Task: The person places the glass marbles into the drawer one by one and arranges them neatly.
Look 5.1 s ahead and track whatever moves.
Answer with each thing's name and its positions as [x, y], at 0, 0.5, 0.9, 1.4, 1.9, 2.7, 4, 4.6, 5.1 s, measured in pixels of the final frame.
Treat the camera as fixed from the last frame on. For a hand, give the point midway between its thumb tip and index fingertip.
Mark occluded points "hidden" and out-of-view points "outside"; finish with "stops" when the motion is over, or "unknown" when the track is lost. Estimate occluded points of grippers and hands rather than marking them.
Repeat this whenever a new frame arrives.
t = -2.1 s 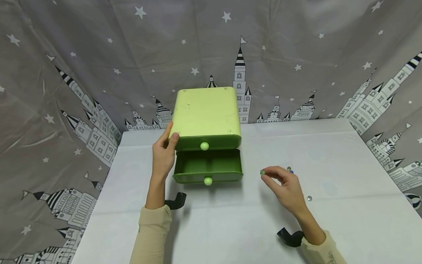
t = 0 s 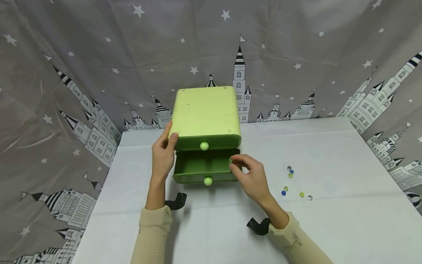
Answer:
right hand: [221, 163] [225, 164] [227, 168] [232, 173] [244, 179] [258, 184] [274, 188] stops

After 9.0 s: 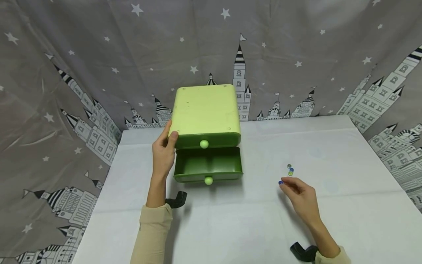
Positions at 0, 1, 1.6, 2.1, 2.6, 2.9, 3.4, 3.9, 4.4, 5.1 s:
blue glass marble: [281, 183] [272, 175] [260, 172] [253, 170] [237, 169] [229, 169] [225, 168] [225, 163] [225, 160] hidden
right hand: [274, 183] [265, 175] [253, 173] [245, 170] [229, 170] [221, 170] [216, 169] [217, 165] [217, 162] [217, 161]

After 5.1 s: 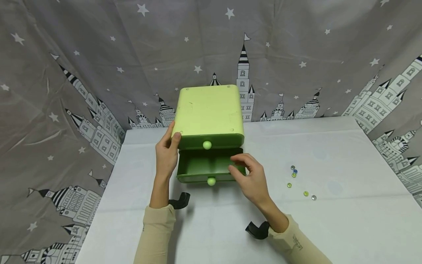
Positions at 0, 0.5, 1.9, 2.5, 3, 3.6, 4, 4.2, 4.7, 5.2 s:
right hand: [221, 164] [224, 164] [241, 172] [253, 177] [262, 178] [271, 180] [277, 181] [277, 181] [279, 182] [282, 184]

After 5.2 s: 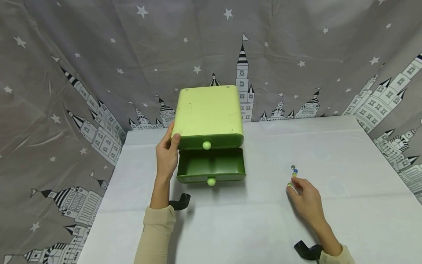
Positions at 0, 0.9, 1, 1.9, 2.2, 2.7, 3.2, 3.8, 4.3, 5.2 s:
yellow-green glass marble: [289, 185] [289, 184] [289, 185] [290, 184] [290, 185] [290, 184] [289, 184] [285, 182] [280, 179] [270, 175]
right hand: [282, 183] [281, 184] [281, 184] [281, 185] [281, 185] [281, 185] [281, 185] [277, 183] [271, 179] [261, 176]

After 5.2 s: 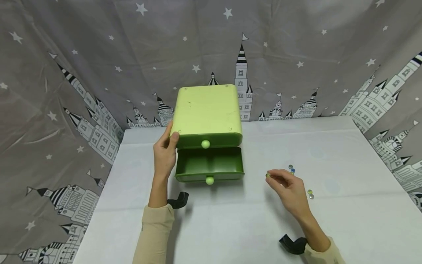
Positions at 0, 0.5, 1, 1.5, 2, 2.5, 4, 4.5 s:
yellow-green glass marble: [268, 175] [262, 172] [252, 171] [246, 169] [238, 166] [232, 163] [223, 160] hidden
right hand: [259, 176] [253, 173] [243, 173] [236, 170] [229, 168] [223, 165] [214, 161] [216, 160]

